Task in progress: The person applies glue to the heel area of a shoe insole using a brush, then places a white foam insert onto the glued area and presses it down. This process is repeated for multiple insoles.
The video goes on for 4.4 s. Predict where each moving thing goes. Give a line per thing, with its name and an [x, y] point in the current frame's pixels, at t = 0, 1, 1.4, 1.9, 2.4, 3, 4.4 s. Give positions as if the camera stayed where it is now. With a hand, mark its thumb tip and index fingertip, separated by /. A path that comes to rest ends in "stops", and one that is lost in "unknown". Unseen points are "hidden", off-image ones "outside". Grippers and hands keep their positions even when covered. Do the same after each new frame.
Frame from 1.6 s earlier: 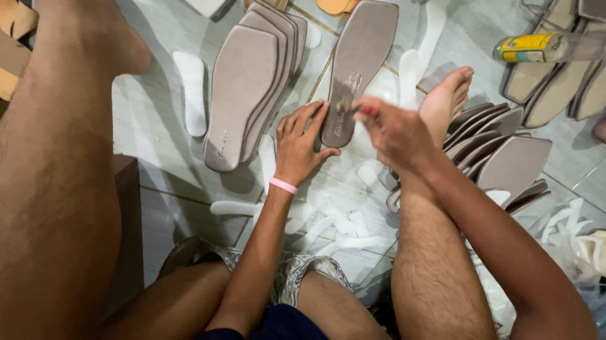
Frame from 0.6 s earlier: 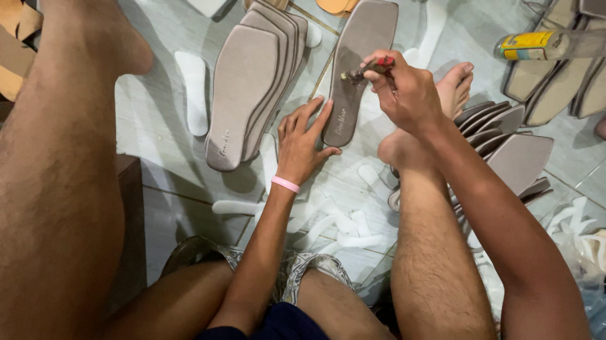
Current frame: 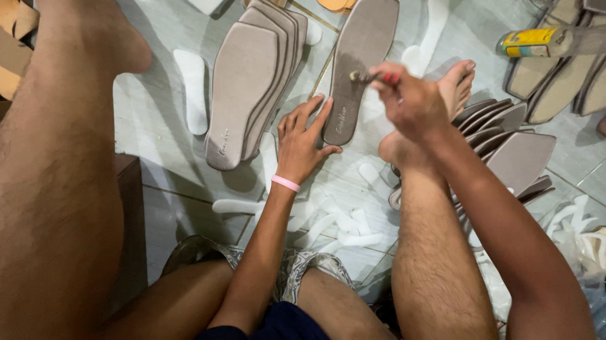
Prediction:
glue brush with red handle: [376, 77] [382, 62] [379, 72] [355, 136] [360, 134] [362, 129] [363, 97]
right hand: [373, 85]/[377, 69] [381, 64]/[385, 50] [373, 80]/[377, 64] [353, 147]/[350, 128] [356, 146]/[354, 128] [361, 140]/[361, 122] [360, 107]/[361, 92]

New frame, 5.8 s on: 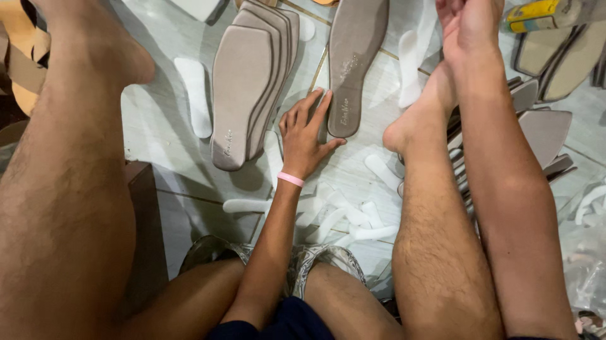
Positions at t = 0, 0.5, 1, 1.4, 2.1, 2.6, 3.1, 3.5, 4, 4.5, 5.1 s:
white foam insert: hidden hidden hidden hidden [352, 154] [297, 121] stops
white foam insert: hidden hidden hidden hidden hidden hidden hidden [297, 198] [307, 170] [348, 192] [348, 192]
white foam insert: [248, 206] [248, 206] [248, 206] [248, 206] [248, 206] [248, 206] [248, 206] [248, 206] [248, 206] [241, 192] [357, 144]
left hand: [343, 148]/[328, 93] [342, 147]/[328, 93] [341, 147]/[332, 123] [326, 194]/[326, 186] [350, 159]/[348, 155] [311, 146]/[284, 128] [303, 211]/[301, 190] [282, 198]/[282, 186] [320, 183]/[309, 178] [273, 195]/[271, 184] [370, 143]/[368, 153]

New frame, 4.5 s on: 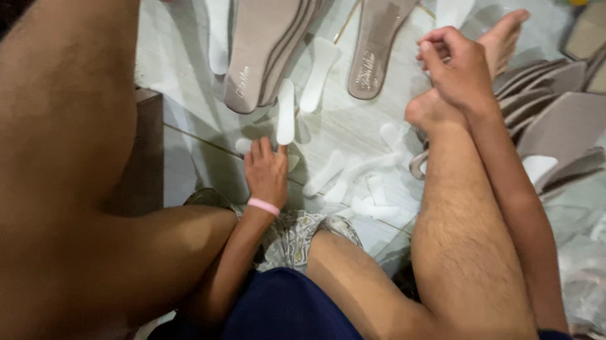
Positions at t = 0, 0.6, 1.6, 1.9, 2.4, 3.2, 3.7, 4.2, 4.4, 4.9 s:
white foam insert: [248, 147] [380, 102] [385, 79] [393, 73] [390, 49] [378, 48] stops
left hand: [280, 158]/[280, 147] [392, 110]/[387, 124] [374, 106]/[386, 108] [378, 117]/[383, 114] [350, 120]/[363, 98] [352, 118]/[369, 104] [350, 116]/[370, 95] [352, 120]/[367, 91] stops
right hand: [423, 43]/[423, 42] [417, 58]/[416, 45] [412, 67]/[409, 55] [424, 57]/[419, 42] [419, 30]/[414, 17] [399, 24]/[398, 9] [398, 23]/[396, 8] [395, 23]/[396, 8] [409, 9]/outside [397, 31]/[403, 5]

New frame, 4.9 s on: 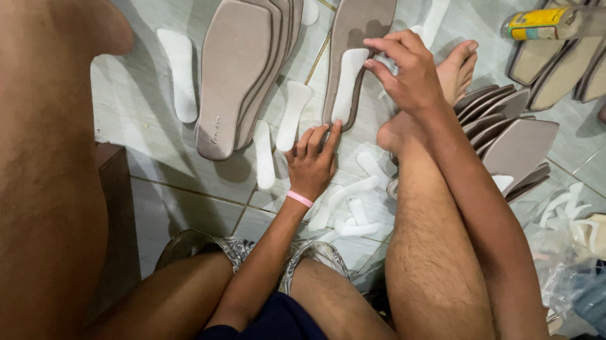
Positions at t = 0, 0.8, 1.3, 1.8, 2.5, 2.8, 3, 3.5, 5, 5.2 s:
left hand: [327, 148]/[338, 123] [325, 149]/[337, 122] [327, 150]/[339, 122] [317, 136]/[327, 116] [337, 114]/[348, 66] [336, 117]/[347, 66] [337, 106]/[346, 66] [343, 92]/[348, 56] [350, 76]/[327, 37] [351, 67]/[326, 32]
right hand: [365, 66]/[369, 44] [357, 62]/[358, 45] [357, 64]/[355, 49] [388, 44]/[381, 35] [373, 71]/[370, 48] [366, 83]/[365, 55] [363, 95]/[360, 66] [368, 138]/[342, 123] [379, 134]/[340, 125] [377, 133]/[340, 124]

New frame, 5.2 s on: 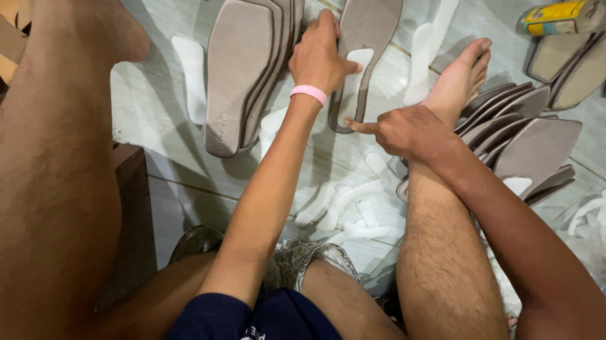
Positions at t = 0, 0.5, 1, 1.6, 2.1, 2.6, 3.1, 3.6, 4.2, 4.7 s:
left hand: [359, 68]/[333, 34] [358, 40]/[332, 32] [361, 63]/[330, 32] [357, 89]/[332, 37] [342, 123]/[358, 59] [338, 113]/[347, 65] [340, 121]/[350, 70] [345, 99]/[347, 61] [347, 99]/[345, 63] [345, 94]/[348, 73]
right hand: [386, 133]/[348, 125] [385, 132]/[349, 125] [382, 133]/[348, 125] [387, 101]/[377, 91] [386, 98]/[380, 90] [376, 116]/[368, 105] [375, 119]/[368, 107] [375, 116]/[367, 105] [376, 113]/[365, 90] [375, 114]/[365, 91]

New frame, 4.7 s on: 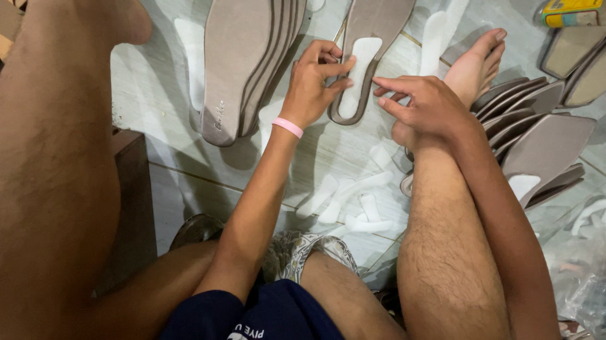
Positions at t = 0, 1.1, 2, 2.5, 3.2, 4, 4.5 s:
left hand: [351, 84]/[355, 61] [348, 68]/[351, 57] [332, 64]/[340, 45] [341, 86]/[345, 52] [343, 98]/[356, 71] [355, 79]/[362, 51] [359, 76]/[355, 63]
right hand: [382, 104]/[372, 80] [382, 100]/[374, 62] [385, 93]/[382, 63] [384, 91]/[382, 67] [385, 92]/[382, 68] [384, 88]/[382, 67] [382, 86]/[379, 64]

